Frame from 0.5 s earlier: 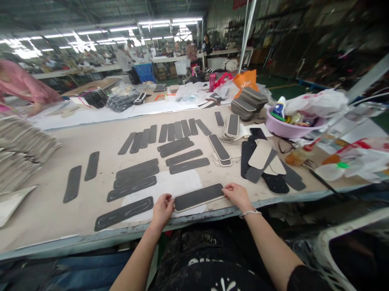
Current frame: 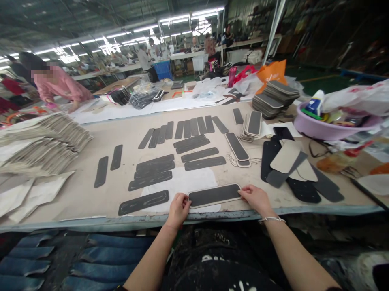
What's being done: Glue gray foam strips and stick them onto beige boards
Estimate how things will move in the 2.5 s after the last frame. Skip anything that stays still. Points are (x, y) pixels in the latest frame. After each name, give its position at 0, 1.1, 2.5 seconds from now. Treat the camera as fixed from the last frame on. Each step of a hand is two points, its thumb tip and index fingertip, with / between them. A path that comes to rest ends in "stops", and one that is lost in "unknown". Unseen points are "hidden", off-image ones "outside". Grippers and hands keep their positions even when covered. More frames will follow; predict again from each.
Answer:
right hand: (240, 191)/(241, 192) (242, 191)/(241, 189) (232, 200)/(234, 193)

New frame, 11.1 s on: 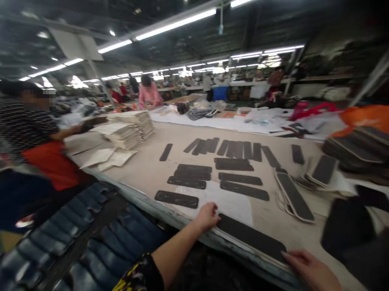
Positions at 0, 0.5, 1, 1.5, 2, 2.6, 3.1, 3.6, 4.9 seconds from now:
gray foam strip: (250, 237) (247, 235) (244, 232) (245, 233) (246, 233) (245, 233) (245, 232) (248, 236) (253, 243)
left hand: (219, 221)/(218, 211) (217, 217)/(218, 210) (219, 216)/(218, 210) (218, 216)/(218, 211) (217, 216)/(218, 211) (218, 215)/(218, 210) (217, 215)/(217, 211) (261, 261)/(256, 232) (225, 233)/(227, 215)

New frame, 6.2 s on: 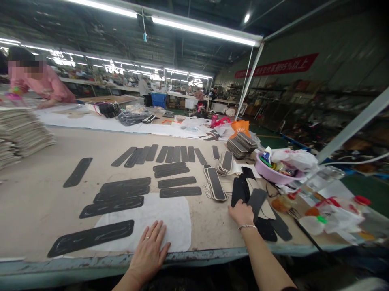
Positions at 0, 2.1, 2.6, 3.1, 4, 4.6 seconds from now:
gray foam strip: (78, 172) (78, 172) (78, 172) (78, 171) (169, 246) (182, 228)
beige board: (264, 206) hidden hidden (178, 220) (194, 232) (194, 232)
left hand: (168, 244)/(167, 227) (81, 186)/(82, 188) unknown

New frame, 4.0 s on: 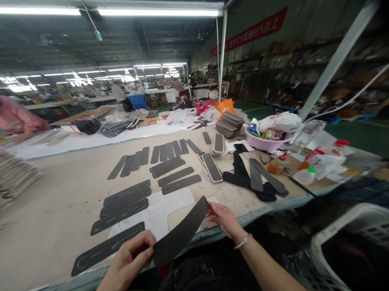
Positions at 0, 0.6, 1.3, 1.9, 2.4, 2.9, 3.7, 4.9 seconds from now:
gray foam strip: (182, 234) (192, 215) (195, 210) (195, 212) (195, 211) (194, 211) stops
beige board: (188, 213) (188, 213) (188, 213) (188, 213) (188, 213) (188, 207) (190, 203) (184, 207)
left hand: (154, 247)/(152, 256) (166, 219)/(165, 224) (170, 218)/(169, 217) (170, 222)/(168, 213) (171, 228)/(172, 225) (173, 232)/(176, 230) (173, 231)/(176, 231) (169, 225)/(169, 221)
right hand: (212, 203)/(206, 205) (218, 203)/(218, 201) stops

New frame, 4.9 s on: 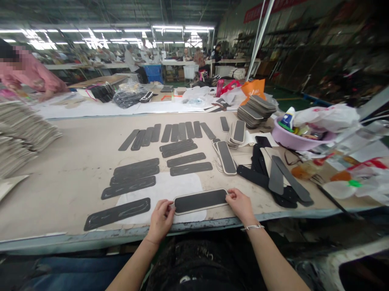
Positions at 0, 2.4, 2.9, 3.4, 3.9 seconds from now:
gray foam strip: (201, 200) hidden hidden (211, 196) (230, 155)
beige board: (201, 201) hidden hidden (211, 198) (230, 157)

